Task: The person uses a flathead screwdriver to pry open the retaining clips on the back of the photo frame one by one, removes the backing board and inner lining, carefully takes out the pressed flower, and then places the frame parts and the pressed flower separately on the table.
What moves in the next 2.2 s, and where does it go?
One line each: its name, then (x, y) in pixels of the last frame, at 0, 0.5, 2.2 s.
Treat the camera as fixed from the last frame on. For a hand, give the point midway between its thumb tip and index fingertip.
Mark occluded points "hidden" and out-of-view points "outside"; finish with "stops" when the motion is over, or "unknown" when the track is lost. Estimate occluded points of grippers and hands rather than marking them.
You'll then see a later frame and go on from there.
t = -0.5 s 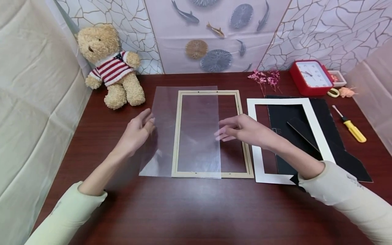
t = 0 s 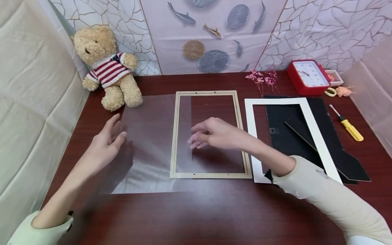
clear plastic sheet: (153, 143) (124, 162) (119, 153)
left hand: (128, 123) (106, 142) (111, 122)
right hand: (196, 136) (166, 155) (264, 105)

